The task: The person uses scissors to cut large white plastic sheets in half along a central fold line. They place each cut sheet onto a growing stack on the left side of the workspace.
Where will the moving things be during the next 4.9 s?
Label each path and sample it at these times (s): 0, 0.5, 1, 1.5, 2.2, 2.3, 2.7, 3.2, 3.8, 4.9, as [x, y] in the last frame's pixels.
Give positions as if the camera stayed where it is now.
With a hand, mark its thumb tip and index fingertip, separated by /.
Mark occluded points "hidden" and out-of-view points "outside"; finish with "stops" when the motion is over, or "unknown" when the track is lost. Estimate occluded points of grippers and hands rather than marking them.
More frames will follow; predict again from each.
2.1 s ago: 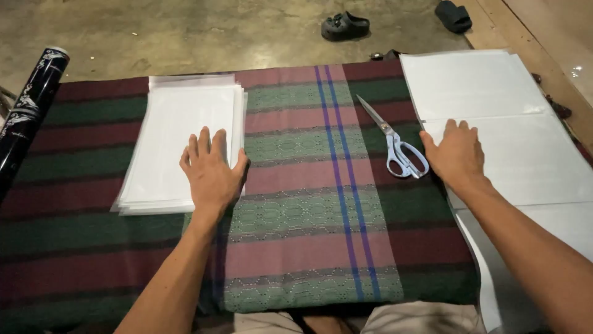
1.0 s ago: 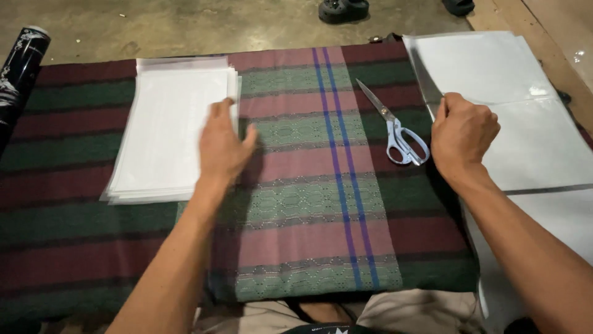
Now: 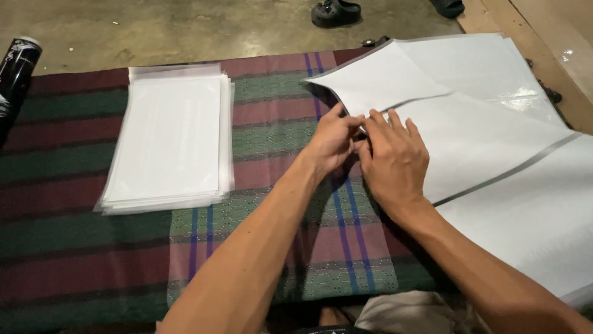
blue-handled scissors: hidden hidden hidden hidden [391, 148] [384, 153] [338, 187] [296, 192] [280, 205] [286, 210]
long white paneled plastic sheet: [459, 148] [438, 127] [347, 89] [278, 107] [288, 104] [288, 104] [292, 103] [293, 103] [285, 115] [281, 140]
left hand: [364, 117]/[357, 98] [337, 101]/[330, 90] [274, 98]/[265, 95] [225, 123]/[188, 122] [238, 135]/[230, 142] [235, 133]/[231, 141] [236, 128]/[233, 137] [243, 134]/[243, 143] [240, 148]/[247, 156] [246, 160]/[256, 178]
right hand: [364, 140]/[366, 121] [369, 149]/[362, 108] [394, 147]/[384, 115] [388, 145]/[397, 143] [390, 170]/[405, 148] [381, 178]/[389, 157] [376, 229]/[345, 201] [287, 195]/[294, 220] [255, 218]/[269, 235] [265, 224]/[271, 239]

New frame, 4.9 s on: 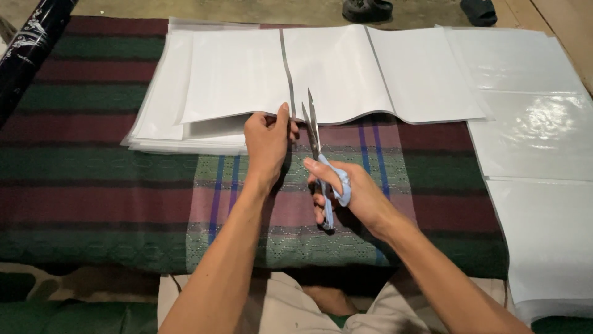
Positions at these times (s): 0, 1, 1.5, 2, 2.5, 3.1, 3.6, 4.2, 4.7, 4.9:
blue-handled scissors: [321, 161] [322, 164] [322, 173] [320, 180] [307, 165] stops
long white paneled plastic sheet: [335, 74] [333, 78] [334, 79] [332, 79] [332, 81] [329, 84] [332, 88] stops
left hand: [286, 105]/[293, 126] [284, 104]/[289, 125] [286, 109]/[291, 124] [283, 108]/[287, 121] [285, 112]/[291, 128] [282, 121]/[290, 133] [284, 122]/[291, 134] [286, 124]/[292, 135] [287, 130]/[292, 139] [286, 131]/[291, 139]
right hand: [306, 161]/[307, 182] [305, 171]/[307, 188] [307, 185]/[313, 200] [305, 187]/[306, 207] [290, 165]/[292, 187] [292, 169]/[289, 185] [292, 173]/[291, 189] [291, 175]/[296, 194] [286, 158]/[295, 187] [286, 161]/[297, 190]

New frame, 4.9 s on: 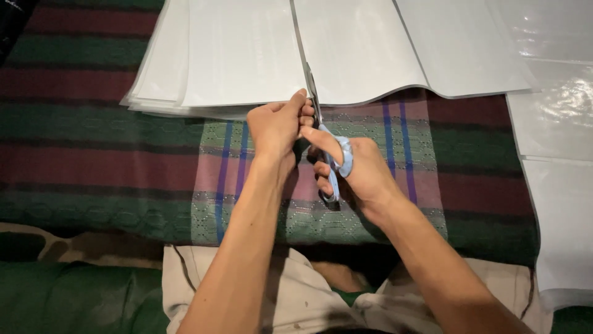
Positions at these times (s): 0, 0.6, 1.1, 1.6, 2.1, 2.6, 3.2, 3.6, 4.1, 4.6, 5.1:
blue-handled scissors: [324, 131] [325, 128] [325, 126] [323, 124] [324, 113] [323, 112] [320, 108] [319, 109] [315, 95] [314, 88] [314, 90]
left hand: [303, 93]/[307, 104] [306, 97]/[311, 108] [307, 97]/[310, 109] [305, 96]/[310, 107] [307, 100]/[311, 116] [313, 84]/[285, 107] [283, 77]/[267, 50] stops
right hand: [304, 126]/[314, 160] [306, 120]/[312, 155] [306, 112]/[313, 151] [303, 116]/[314, 152] [304, 107]/[312, 134] [301, 102]/[310, 132] [298, 102]/[298, 120] [295, 108]/[303, 126] [293, 89]/[291, 98] [290, 81]/[304, 104] [292, 83]/[297, 104]

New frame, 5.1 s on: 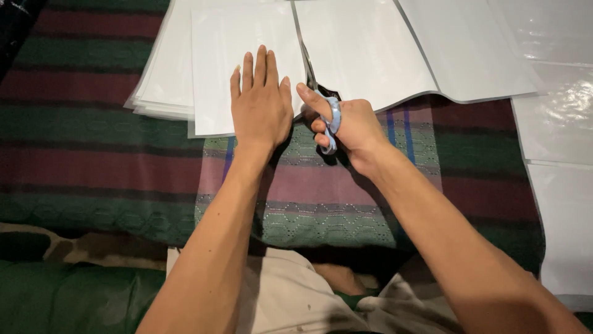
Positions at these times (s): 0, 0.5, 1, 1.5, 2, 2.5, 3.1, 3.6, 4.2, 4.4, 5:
blue-handled scissors: [319, 95] [318, 86] [318, 82] [331, 69] [314, 77] [312, 76] [314, 76] [313, 72] [312, 75] [313, 72] [311, 65]
long white paneled plastic sheet: [359, 52] [359, 52] [360, 53] [362, 38] [359, 51] stops
right hand: [297, 88]/[302, 108] [296, 73]/[308, 100] [295, 64]/[309, 93] [298, 51]/[311, 73] [291, 65]/[300, 86] [290, 66]/[297, 91] [291, 66]/[292, 80] [293, 54]/[298, 81] [290, 57]/[302, 86] [290, 55]/[300, 83] [289, 48]/[307, 75]

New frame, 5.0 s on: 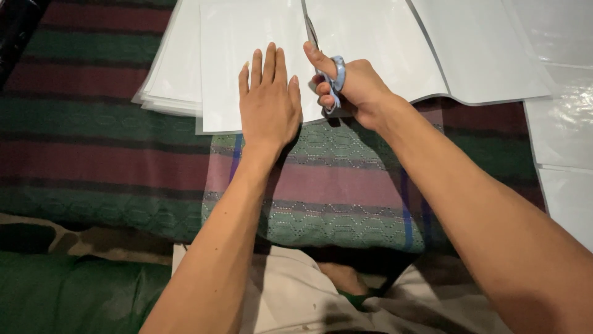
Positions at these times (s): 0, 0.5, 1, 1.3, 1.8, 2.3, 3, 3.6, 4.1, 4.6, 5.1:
blue-handled scissors: [323, 63] [322, 55] [326, 59] [325, 68] [323, 65] [323, 64] [322, 50] [323, 48] [325, 42] [325, 42] [356, 37]
long white paneled plastic sheet: [372, 48] [371, 44] [372, 46] [374, 55] [376, 54] [377, 53] [379, 53] [380, 51] [382, 51] [382, 50] [435, 50]
left hand: [296, 79]/[280, 48] [296, 78]/[280, 48] [297, 80]/[280, 49] [295, 86]/[279, 54] [296, 88]/[282, 57] [296, 89]/[281, 56] [296, 88]/[282, 56] [296, 88]/[282, 56] [295, 89]/[281, 57] [296, 89]/[281, 56] [246, 82]/[193, 65]
right hand: [301, 46]/[318, 73] [300, 35]/[310, 67] [305, 37]/[315, 76] [308, 48]/[313, 83] [304, 45]/[313, 81] [305, 46]/[313, 79] [303, 27]/[314, 62] [304, 25]/[315, 59] [306, 14]/[317, 51] [308, 14]/[318, 56] [332, 68]/[366, 75]

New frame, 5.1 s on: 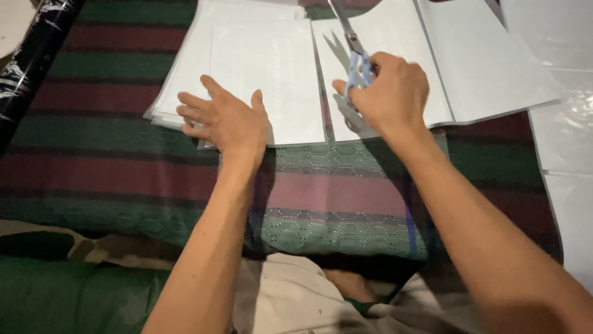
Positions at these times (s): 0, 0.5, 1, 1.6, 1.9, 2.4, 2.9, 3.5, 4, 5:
blue-handled scissors: [356, 51] [365, 62] [366, 60] [366, 59] [366, 59] [367, 59] [366, 59] [366, 59] [375, 55] [412, 48]
long white paneled plastic sheet: [433, 61] [436, 59] [434, 54] [433, 54] [432, 54] [433, 54] [433, 54] [433, 55] [436, 56] [398, 42]
single white plastic panel: [266, 82] [266, 80] [241, 58] [236, 61] [235, 60] [239, 60] [233, 61] [211, 80] stops
stack of white plastic sheets: [195, 63] [195, 63] [195, 63] [195, 63] [195, 63] [237, 61] [232, 63] [211, 81] stops
left hand: [252, 95]/[202, 81] [220, 83]/[210, 78] [196, 59]/[176, 48] [177, 82]/[164, 74] [179, 85]/[146, 83] [191, 89]/[149, 87] [189, 95]/[157, 93] [166, 117]/[122, 116] [241, 78]/[227, 58] [304, 52]/[310, 49]
right hand: [334, 81]/[366, 86] [332, 97]/[378, 69] [336, 97]/[380, 68] [332, 96]/[379, 68] [332, 95]/[379, 67] [335, 96]/[381, 69] [335, 96]/[381, 69] [339, 97]/[380, 70] [346, 93]/[391, 67] [380, 79]/[421, 61]

